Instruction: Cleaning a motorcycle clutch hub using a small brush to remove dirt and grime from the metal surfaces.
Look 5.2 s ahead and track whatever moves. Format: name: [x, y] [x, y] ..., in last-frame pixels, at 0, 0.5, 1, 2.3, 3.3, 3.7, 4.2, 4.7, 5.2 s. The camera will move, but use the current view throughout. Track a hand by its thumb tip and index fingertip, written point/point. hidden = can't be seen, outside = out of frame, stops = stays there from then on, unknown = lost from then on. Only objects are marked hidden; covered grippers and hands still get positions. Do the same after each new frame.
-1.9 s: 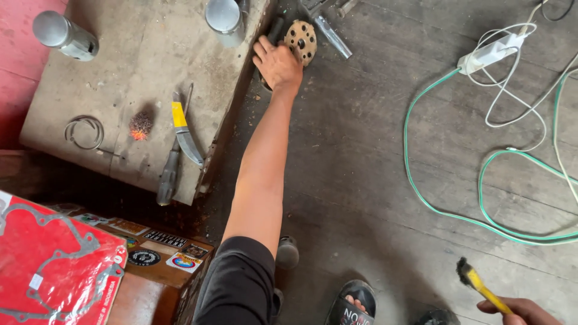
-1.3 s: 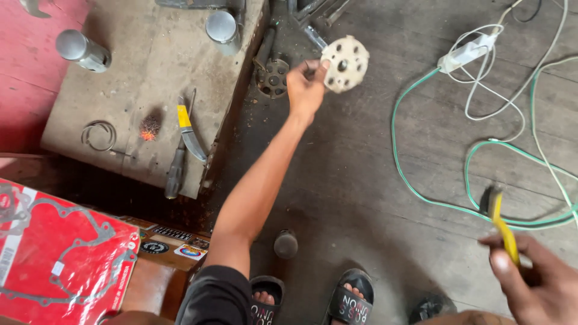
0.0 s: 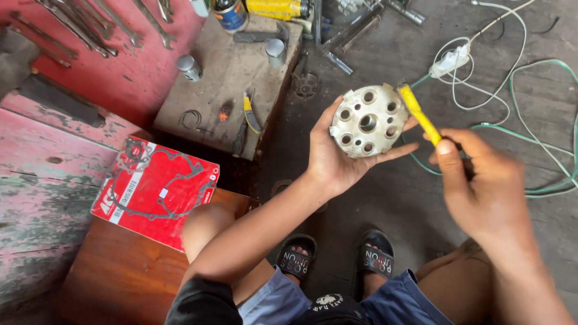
round perforated metal clutch hub: [368, 122] [339, 129] [320, 121] [344, 151] [321, 143] stops
small yellow-handled brush: [424, 122] [358, 131] [330, 162] [355, 148] [348, 173] [355, 168] [364, 166] [351, 178] [330, 191]
left hand: [342, 97]/[386, 90] [312, 109]/[352, 100] [290, 106]/[333, 89] [322, 137]/[347, 133] [284, 116]/[333, 111] [279, 116]/[333, 108] [279, 120]/[334, 112] [272, 120]/[330, 110] [269, 119]/[337, 108]
right hand: [443, 149]/[440, 135] [382, 154]/[386, 125] [353, 183]/[346, 170] [370, 170]/[369, 158] [370, 194]/[365, 180] [374, 188]/[370, 177] [386, 189]/[383, 182] [375, 202]/[369, 190] [349, 213]/[346, 198]

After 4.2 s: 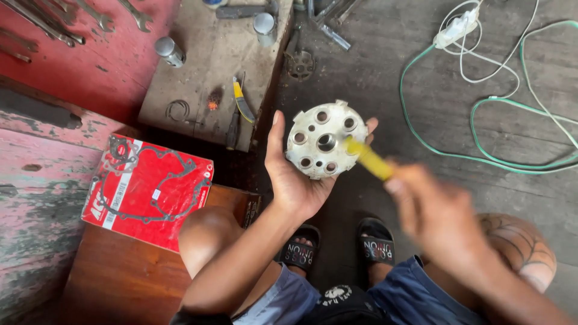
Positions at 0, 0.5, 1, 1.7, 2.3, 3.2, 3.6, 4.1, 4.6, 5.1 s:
round perforated metal clutch hub: [327, 141] [321, 139] [326, 140] [334, 145] [329, 142] [338, 150] [340, 147] [352, 158] [357, 164] [348, 159]
small yellow-handled brush: [374, 162] [359, 176] [337, 194] [345, 176] [347, 174] [350, 189] [398, 140] [389, 145] [424, 133] [390, 149]
left hand: [274, 116]/[339, 104] [266, 116]/[333, 100] [263, 115]/[341, 98] [275, 125]/[350, 109] [295, 120]/[344, 106] [306, 130]/[356, 120] [307, 126]/[357, 116] [326, 137]/[363, 132] [330, 140]/[375, 136] [320, 139]/[355, 131]
right hand: [399, 188]/[397, 180] [387, 202]/[380, 189] [359, 217]/[356, 201] [372, 195]/[365, 181] [374, 193]/[363, 175] [373, 212]/[367, 196] [418, 162]/[416, 148] [411, 168]/[408, 155] [438, 165]/[444, 149] [412, 175]/[410, 160]

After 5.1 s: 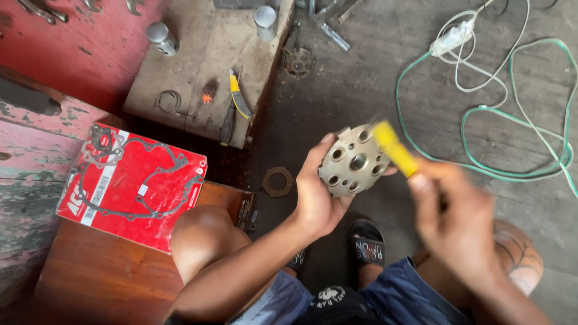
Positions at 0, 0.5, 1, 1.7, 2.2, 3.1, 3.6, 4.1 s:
round perforated metal clutch hub: [357, 162] [348, 152] [349, 154] [344, 156] [322, 145] [319, 139] [318, 139] [281, 124]
small yellow-handled brush: [397, 153] [370, 172] [359, 182] [339, 198] [353, 194] [364, 177] [362, 173] [378, 175]
left hand: [329, 140]/[365, 133] [319, 134]/[368, 122] [319, 138]/[354, 125] [310, 136]/[363, 123] [281, 127]/[333, 100] [275, 121]/[332, 96] [276, 123]/[330, 96] [232, 113]/[281, 76]
right hand: [419, 180]/[418, 166] [395, 197]/[391, 183] [380, 205]/[376, 190] [360, 223]/[360, 210] [373, 221]/[374, 206] [381, 201]/[382, 189] [381, 196]/[379, 182] [398, 200]/[397, 182]

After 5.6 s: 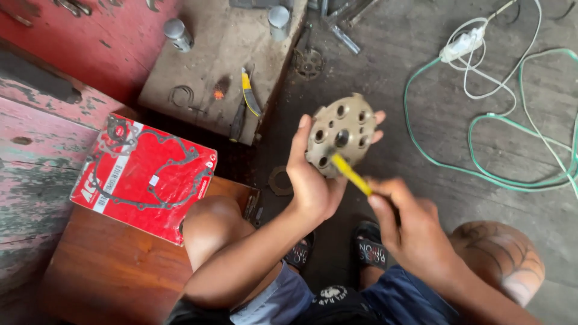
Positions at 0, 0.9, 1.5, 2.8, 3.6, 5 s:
round perforated metal clutch hub: [340, 136] [335, 130] [343, 133] [370, 146] [367, 143] [361, 165]
small yellow-handled brush: [354, 178] [348, 175] [344, 172] [368, 176] [371, 176] [433, 150]
left hand: [308, 122]/[352, 102] [299, 116]/[344, 93] [307, 116]/[348, 102] [348, 131]/[375, 121] [347, 130]/[371, 117] [303, 115]/[386, 115]
right hand: [374, 202]/[371, 189] [368, 199]/[363, 186] [364, 198]/[361, 186] [389, 202]/[377, 177] [396, 204]/[385, 181] [430, 185]/[450, 141]

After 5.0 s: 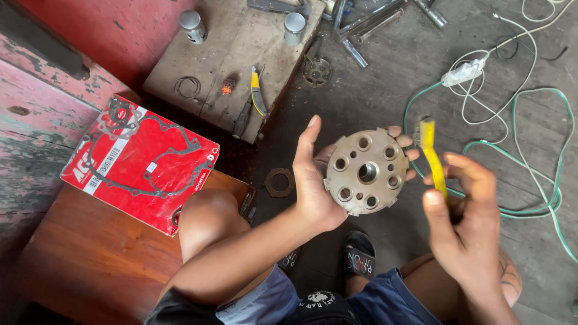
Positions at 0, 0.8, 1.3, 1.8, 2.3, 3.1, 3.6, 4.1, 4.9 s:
round perforated metal clutch hub: [367, 172] [372, 178] [368, 172] [370, 172] [366, 176] [366, 178] [371, 182] [345, 158] [354, 157]
small yellow-handled brush: [434, 164] [390, 188] [382, 198] [383, 194] [380, 185] [383, 181] [381, 175] [376, 203] [358, 197]
left hand: [315, 118]/[396, 126] [360, 143]/[402, 141] [353, 134]/[392, 129] [352, 134]/[393, 133] [353, 138]/[393, 140] [355, 140]/[391, 139] [363, 149]/[397, 146] [321, 118]/[366, 115] [335, 127]/[374, 112]
right hand: [428, 197]/[451, 157] [411, 219]/[408, 197] [397, 226]/[399, 206] [397, 218]/[399, 204] [396, 215]/[395, 199] [398, 212]/[399, 195] [394, 204]/[396, 183] [398, 231]/[393, 214] [372, 224]/[373, 202]

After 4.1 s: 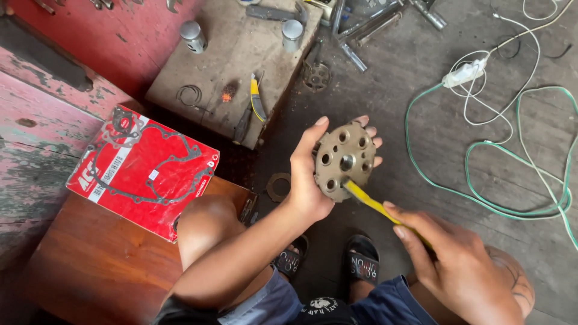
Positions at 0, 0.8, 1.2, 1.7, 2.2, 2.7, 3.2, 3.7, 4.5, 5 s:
round perforated metal clutch hub: [345, 162] [353, 161] [344, 156] [337, 153] [335, 154] [355, 163] [395, 171] [372, 161] [330, 135] [372, 163]
small yellow-handled brush: [377, 207] [359, 200] [351, 202] [357, 205] [372, 195] [404, 178] [461, 142] [426, 170] [354, 192] [365, 188]
left hand: [320, 122]/[365, 119] [333, 132]/[373, 115] [318, 127]/[360, 109] [306, 125]/[350, 105] [302, 122]/[350, 102] [318, 127]/[358, 133] [356, 133]/[394, 147] [336, 123]/[403, 123] [291, 112]/[342, 88] [321, 126]/[402, 124]
right hand: [400, 234]/[394, 217] [374, 227]/[373, 206] [374, 232]/[375, 220] [380, 234]/[374, 214] [393, 223]/[389, 202] [369, 217]/[411, 156] [437, 172]/[435, 164] [444, 204]/[452, 174] [375, 225]/[369, 209] [382, 210]/[383, 197]

